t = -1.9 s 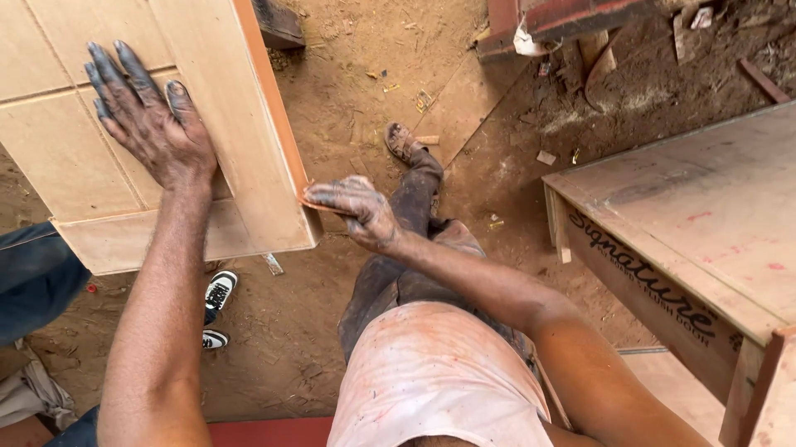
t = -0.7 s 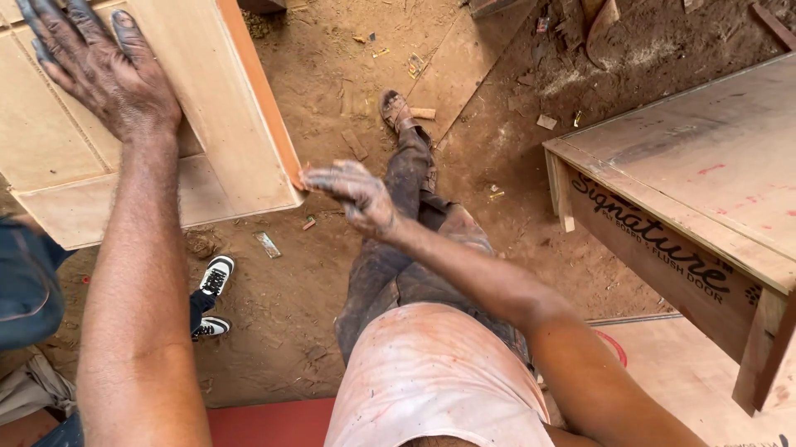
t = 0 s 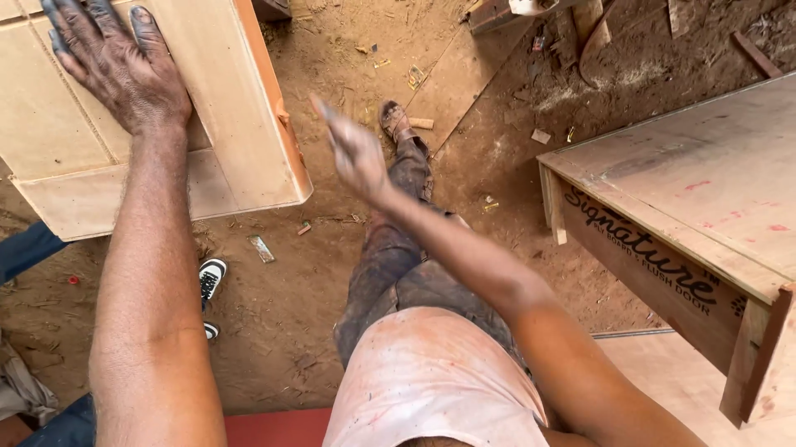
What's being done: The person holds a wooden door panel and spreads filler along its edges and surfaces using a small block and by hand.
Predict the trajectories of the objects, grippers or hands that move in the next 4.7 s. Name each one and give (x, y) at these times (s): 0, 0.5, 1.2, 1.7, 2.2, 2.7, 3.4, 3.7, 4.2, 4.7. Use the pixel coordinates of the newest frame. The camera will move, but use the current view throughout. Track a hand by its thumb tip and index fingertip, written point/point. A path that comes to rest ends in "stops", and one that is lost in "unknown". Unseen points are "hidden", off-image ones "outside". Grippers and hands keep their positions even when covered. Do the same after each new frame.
small flat filler spreader block: (318, 107) (331, 221) (297, 121) (333, 179) (345, 218) (315, 253) (310, 205) (266, 244) (223, 239) (327, 202)
left hand: (137, 13)/outside (141, 22)/outside (141, 22)/outside (144, 14)/outside (158, 29)/outside (190, 82)/(142, 1) (196, 79)/(147, 4) (195, 83)/(146, 8) (201, 83)/(155, 7) (194, 84)/(146, 7)
right hand: (335, 134)/(317, 107) (352, 230)/(320, 210) (319, 132)/(295, 116) (353, 190)/(327, 172) (355, 246)/(355, 225) (310, 265)/(321, 250) (305, 219)/(310, 207) (271, 253)/(269, 248) (222, 248)/(241, 237) (318, 214)/(341, 197)

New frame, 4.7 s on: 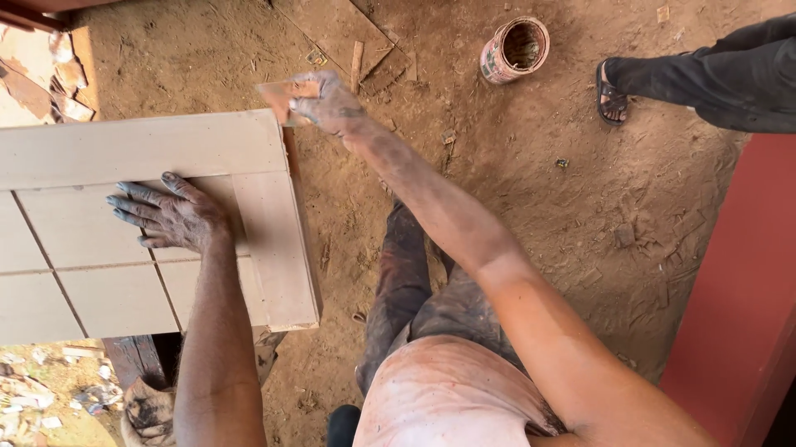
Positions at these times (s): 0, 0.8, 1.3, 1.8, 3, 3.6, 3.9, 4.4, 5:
small flat filler spreader block: (281, 97) (318, 220) (314, 211) (301, 133) (330, 262) (338, 329) (330, 301) (338, 325) (349, 277)
left hand: (167, 171)/(118, 182) (169, 172)/(122, 184) (175, 169)/(127, 181) (174, 168)/(125, 179) (163, 168)/(114, 177) (170, 161)/(131, 170) (169, 161)/(132, 168) (170, 161)/(136, 168) (171, 173)/(128, 184)
right hand: (291, 107)/(281, 83) (351, 235)/(311, 221) (331, 241)/(315, 207) (319, 147)/(296, 130) (343, 276)/(329, 265) (347, 336)/(333, 324) (342, 314)/(334, 295) (346, 326)/(333, 310) (357, 297)/(344, 276)

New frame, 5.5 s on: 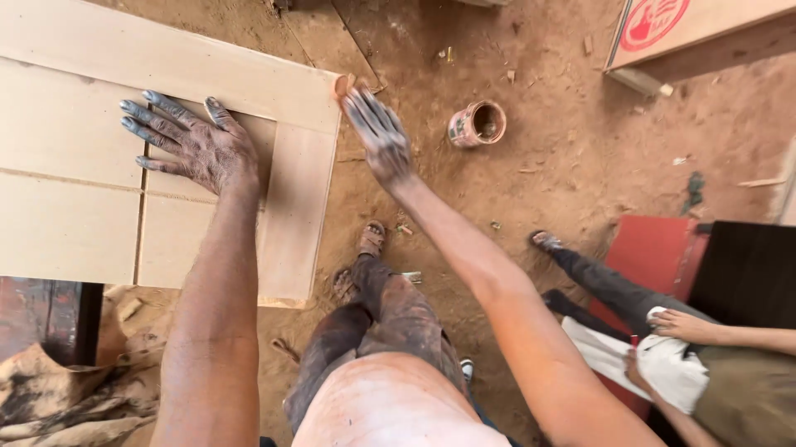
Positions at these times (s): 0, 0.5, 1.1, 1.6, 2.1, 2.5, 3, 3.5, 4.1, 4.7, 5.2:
small flat filler spreader block: (346, 89) (334, 126) (332, 110) (312, 175) (333, 136) (312, 220) (310, 200) (324, 169) (298, 302) (305, 248) (305, 236)
left hand: (210, 95)/(145, 94) (194, 91)/(127, 88) (194, 93)/(130, 90) (202, 143)/(160, 107) (162, 178)/(126, 138) (159, 173)/(124, 134) (163, 177)/(126, 140) (163, 183)/(125, 144) (159, 174)/(122, 139) stops
right hand: (377, 133)/(350, 99) (349, 130)/(328, 121) (343, 118)/(326, 102) (344, 199)/(304, 174) (360, 155)/(331, 130) (332, 234)/(301, 219) (349, 234)/(311, 206) (353, 191)/(327, 158) (311, 312)/(293, 303) (326, 258)/(304, 243) (323, 262)/(305, 238)

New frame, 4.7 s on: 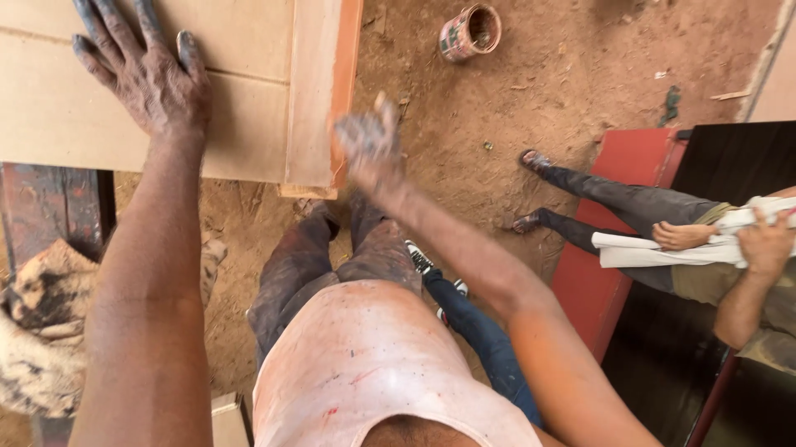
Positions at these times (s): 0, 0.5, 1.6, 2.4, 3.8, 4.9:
small flat filler spreader block: (340, 134) (340, 120) (498, 135) outside outside hidden
left hand: (186, 25)/outside (191, 24)/outside (200, 28)/outside outside outside outside
right hand: (363, 143)/(337, 130) (360, 147)/(339, 122) (494, 138)/(491, 132) outside outside unknown

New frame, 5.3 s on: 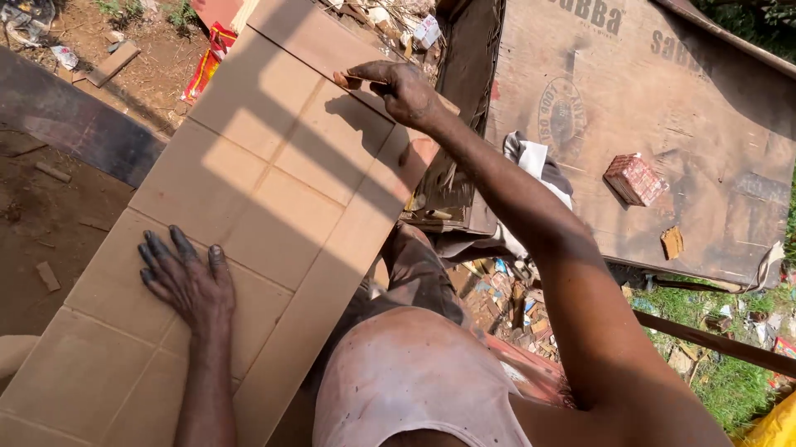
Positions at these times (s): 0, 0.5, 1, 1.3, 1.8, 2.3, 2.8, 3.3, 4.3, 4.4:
small flat filler spreader block: (356, 81) (373, 38) (324, 14) (293, 3) (263, 18) outside outside (337, 39) (307, 36) (329, 38)
left hand: (217, 248)/(172, 230) (228, 180)/(182, 171) (232, 160)/(184, 153) (231, 162)/(186, 161) (218, 170)/(170, 164) (219, 174)/(173, 170) (220, 178)/(170, 171) stops
right hand: (383, 87)/(348, 74) (395, 32)/(365, 32) (363, 5)/(330, 12) outside/(279, 3) (279, 0)/(260, 16) outside/(294, 12) outside (351, 29)/(329, 42) outside/(299, 25) (344, 25)/(324, 42)

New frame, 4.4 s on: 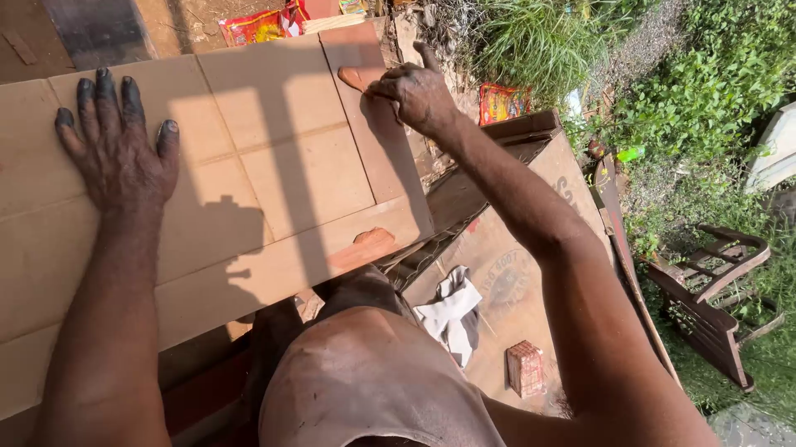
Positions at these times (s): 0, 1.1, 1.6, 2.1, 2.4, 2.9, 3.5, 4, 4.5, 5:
small flat filler spreader block: (379, 93) (404, 154) (431, 257) (328, 49) (333, 52) (327, 70) (355, 122) (358, 76) (359, 73) (388, 201)
right hand: (398, 94)/(372, 92) (433, 174)/(407, 154) (457, 269)/(430, 248) (331, 67)/(331, 59) (334, 50)/(337, 40) (337, 75)/(317, 60) (380, 125)/(349, 120) (383, 76)/(348, 72) (378, 70)/(351, 70) (407, 202)/(380, 193)

